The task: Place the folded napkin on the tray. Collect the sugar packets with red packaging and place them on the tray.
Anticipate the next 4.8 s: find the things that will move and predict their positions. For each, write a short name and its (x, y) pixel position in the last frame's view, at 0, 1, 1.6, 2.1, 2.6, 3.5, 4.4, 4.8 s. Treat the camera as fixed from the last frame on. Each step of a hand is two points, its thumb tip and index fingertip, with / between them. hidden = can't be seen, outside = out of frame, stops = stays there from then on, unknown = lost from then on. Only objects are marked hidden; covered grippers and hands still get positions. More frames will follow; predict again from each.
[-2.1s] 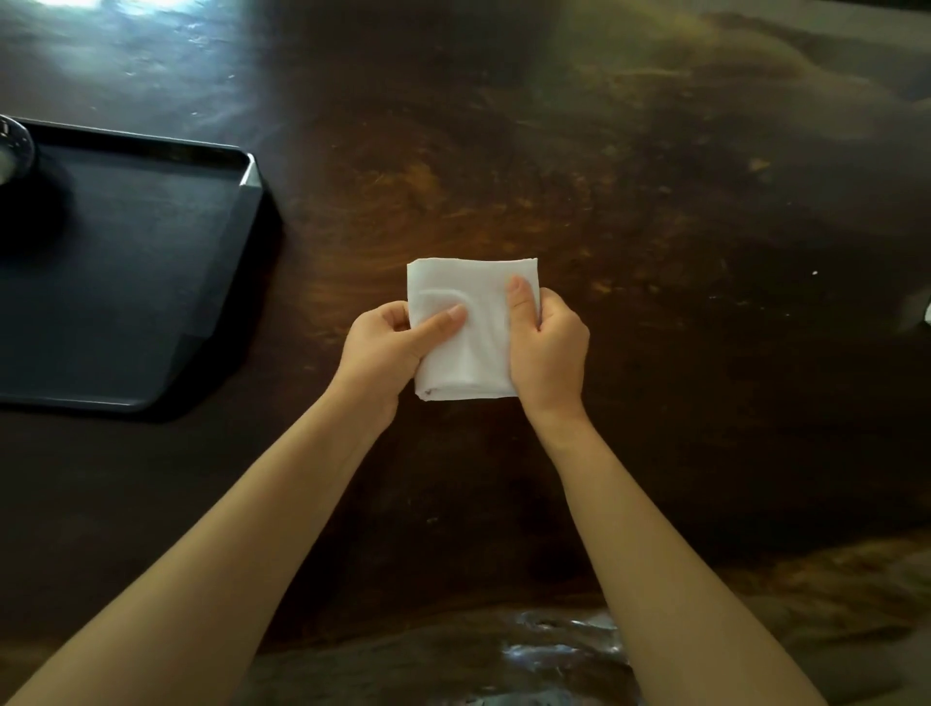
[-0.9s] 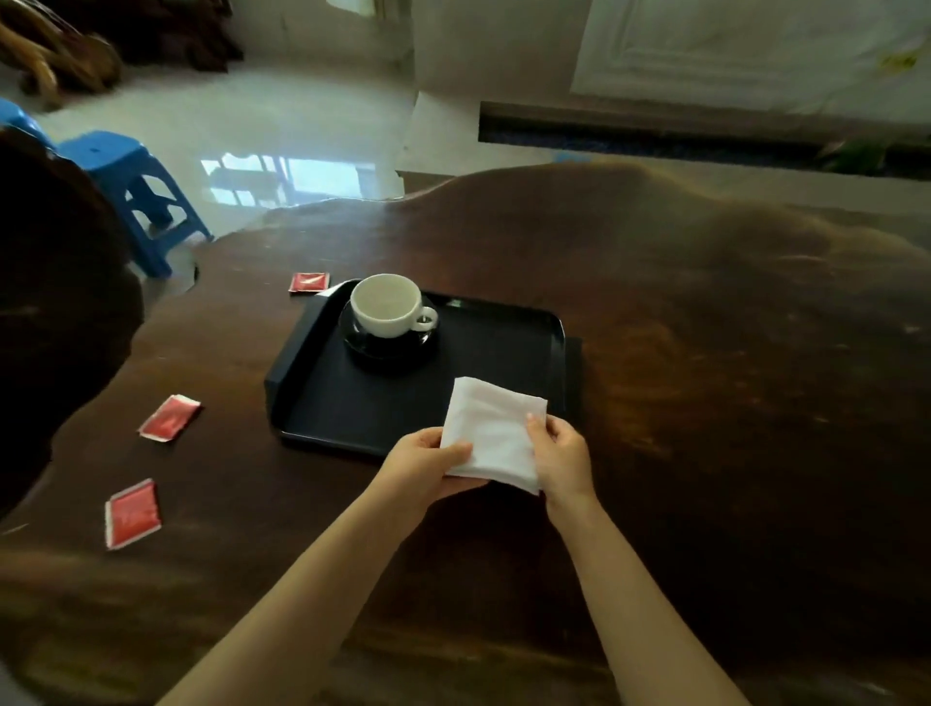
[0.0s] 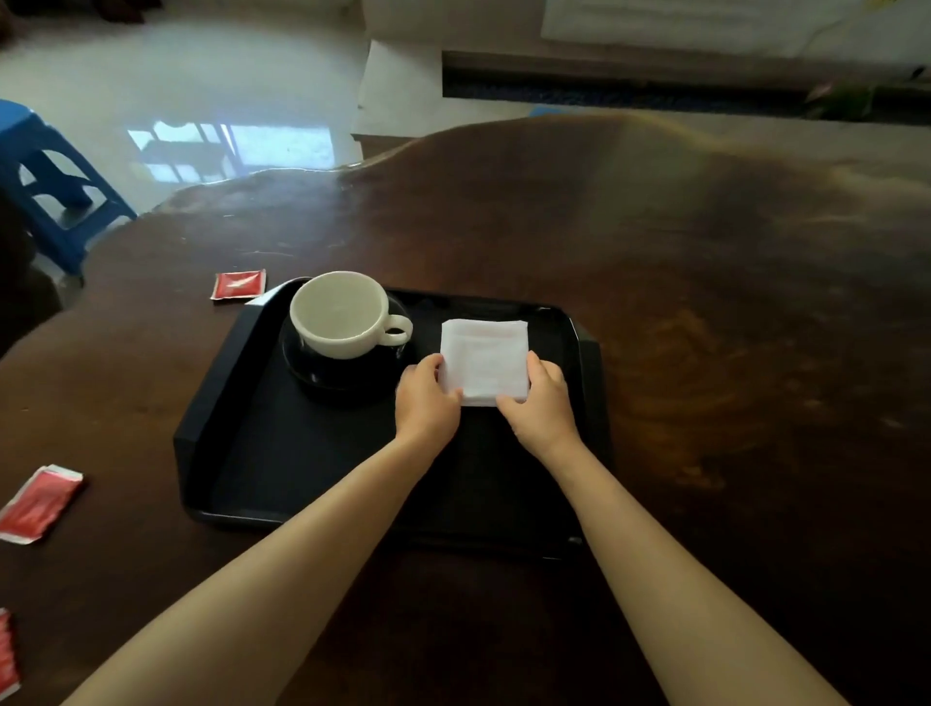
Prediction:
red sugar packet: (6, 655) (6, 655) (6, 655) (7, 653) outside outside (28, 482) (43, 482)
red sugar packet: (38, 504) (38, 504) (38, 504) (38, 504) (38, 504) (55, 505) (55, 461) (69, 458)
left hand: (454, 384)/(435, 350) (417, 448)/(425, 410) outside outside outside outside (12, 448)/(30, 431) (34, 445)/(32, 430)
right hand: (504, 392)/(529, 349) (503, 428)/(514, 375) (130, 669)/(161, 593) outside/(45, 605) outside (28, 505)/(64, 479) (123, 342)/(164, 329) (242, 298)/(248, 268)

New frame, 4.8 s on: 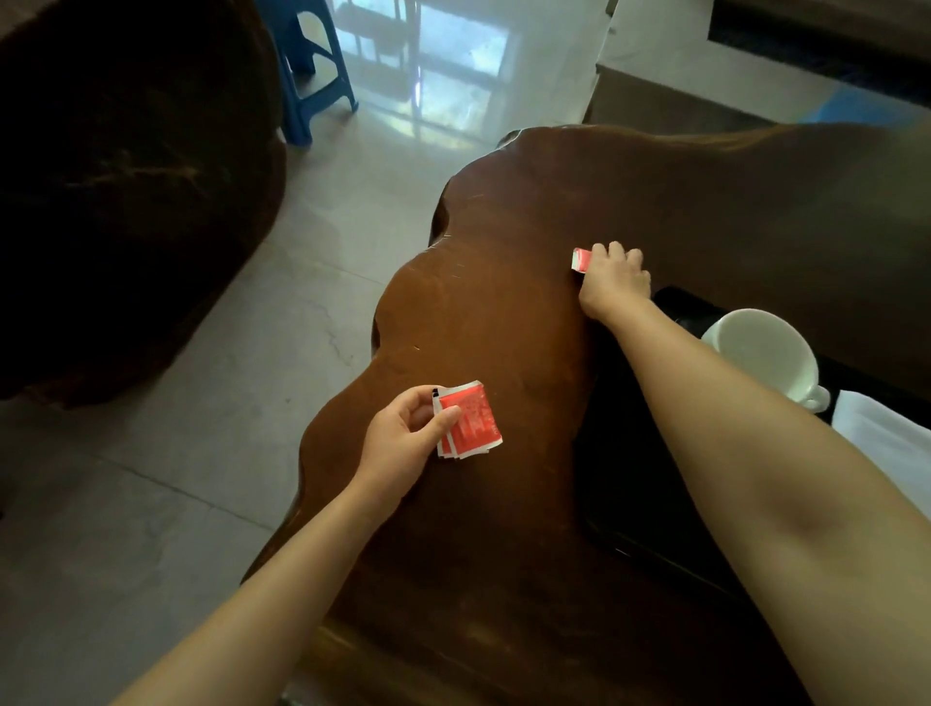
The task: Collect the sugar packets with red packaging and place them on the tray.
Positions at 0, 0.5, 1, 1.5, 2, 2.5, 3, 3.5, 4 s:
red sugar packet: (445, 434) hidden hidden hidden hidden hidden outside (864, 613) (835, 581)
red sugar packet: (470, 419) (450, 397) (503, 504) hidden hidden hidden (891, 674) (826, 592) (795, 553)
red sugar packet: (585, 261) (481, 414) (569, 539) outside outside outside (864, 679) (793, 595) (758, 546)
left hand: (455, 402)/(451, 385) (455, 399)/(452, 389) (517, 540)/(524, 477) (666, 692)/(699, 652) outside outside outside/(882, 636) (826, 592)/(804, 557) (752, 534)/(764, 520)
right hand: (593, 283)/(602, 250) (497, 412)/(496, 365) (563, 572)/(590, 475) outside/(792, 659) outside outside (922, 681)/(909, 649) (857, 606)/(863, 592) (827, 568)/(838, 561)

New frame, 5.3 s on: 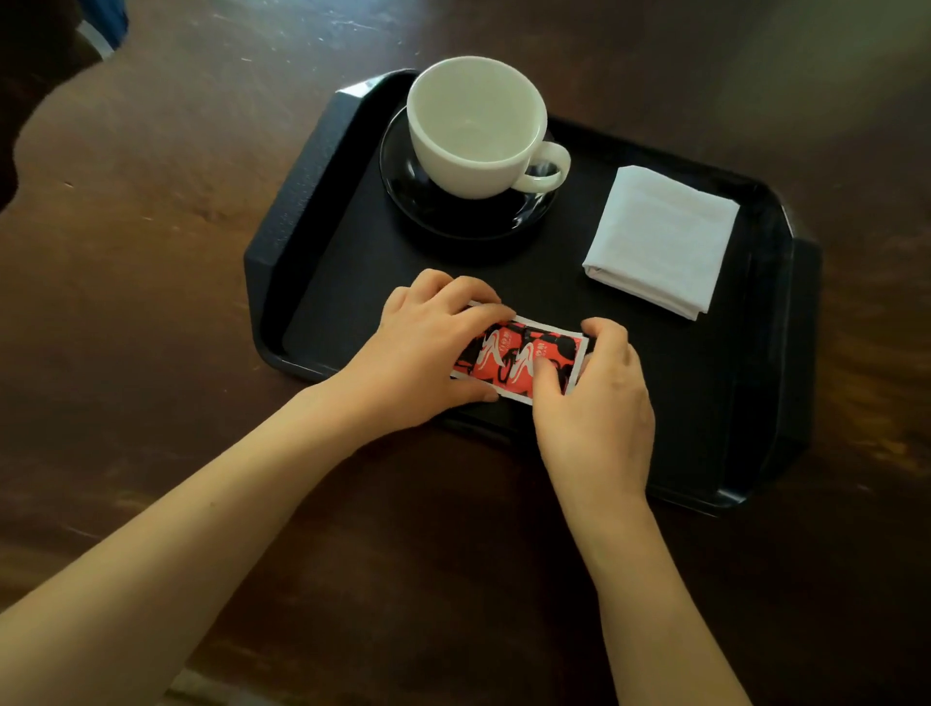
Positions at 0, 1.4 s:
left hand: (501, 391)/(519, 298) (458, 384)/(485, 270)
right hand: (540, 350)/(587, 313) (507, 396)/(559, 301)

